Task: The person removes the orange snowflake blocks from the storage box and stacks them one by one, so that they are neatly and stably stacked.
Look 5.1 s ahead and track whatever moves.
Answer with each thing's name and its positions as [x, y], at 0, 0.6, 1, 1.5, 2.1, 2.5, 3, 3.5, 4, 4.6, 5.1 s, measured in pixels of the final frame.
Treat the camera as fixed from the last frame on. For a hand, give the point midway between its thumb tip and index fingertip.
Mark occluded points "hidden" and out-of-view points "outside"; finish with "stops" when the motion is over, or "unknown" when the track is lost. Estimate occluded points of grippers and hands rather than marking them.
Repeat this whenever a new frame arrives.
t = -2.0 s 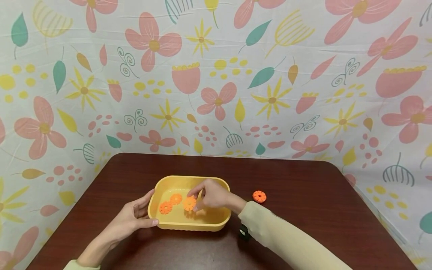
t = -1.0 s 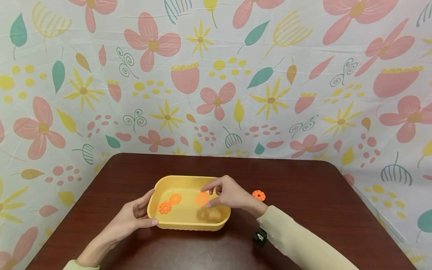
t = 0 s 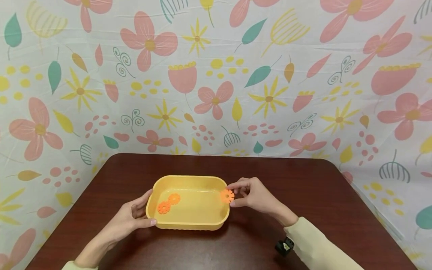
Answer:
orange snowflake block: [227, 197] [249, 192] [258, 192] stops
right hand: [235, 198] [256, 194] [266, 194] [267, 195] [267, 194] [267, 194] [266, 194] [266, 193] [251, 194] [221, 196] [199, 199]

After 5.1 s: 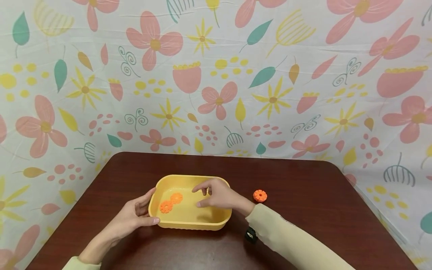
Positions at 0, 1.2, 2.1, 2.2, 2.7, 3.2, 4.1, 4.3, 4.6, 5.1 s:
orange snowflake block: [176, 198] [177, 198] [188, 206] [188, 206] [188, 205] [188, 204] [188, 204] [189, 205] [189, 204] [192, 201]
right hand: [202, 199] [184, 203] [197, 208] [198, 207] [197, 207] [196, 207] [197, 206] [196, 207] [197, 206] [201, 203]

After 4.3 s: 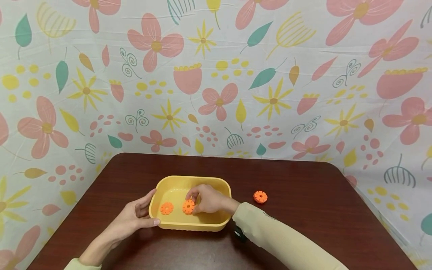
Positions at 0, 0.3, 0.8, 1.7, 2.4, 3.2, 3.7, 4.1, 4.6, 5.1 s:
orange snowflake block: [189, 205] [189, 205] [193, 202] [208, 198] [229, 197] [255, 193] [262, 194] stops
right hand: [197, 208] [197, 207] [201, 203] [216, 198] [237, 197] [262, 194] [271, 194] stops

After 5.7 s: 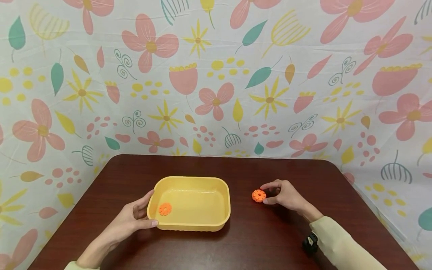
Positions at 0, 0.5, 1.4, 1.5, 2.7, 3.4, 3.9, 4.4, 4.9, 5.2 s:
right hand: [269, 195] [258, 194] [209, 202] [202, 203] [186, 204] [175, 208] [174, 209] [177, 209] stops

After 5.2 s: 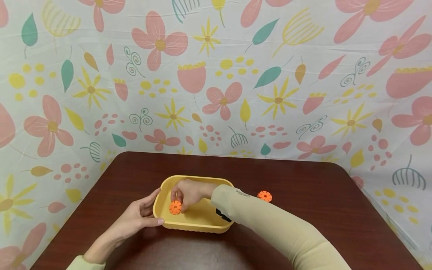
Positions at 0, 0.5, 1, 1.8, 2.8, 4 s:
orange snowflake block: [175, 207] [176, 207] [178, 203] [189, 201] [218, 194] [266, 194]
right hand: [184, 207] [184, 206] [187, 203] [198, 201] [227, 195] [274, 195]

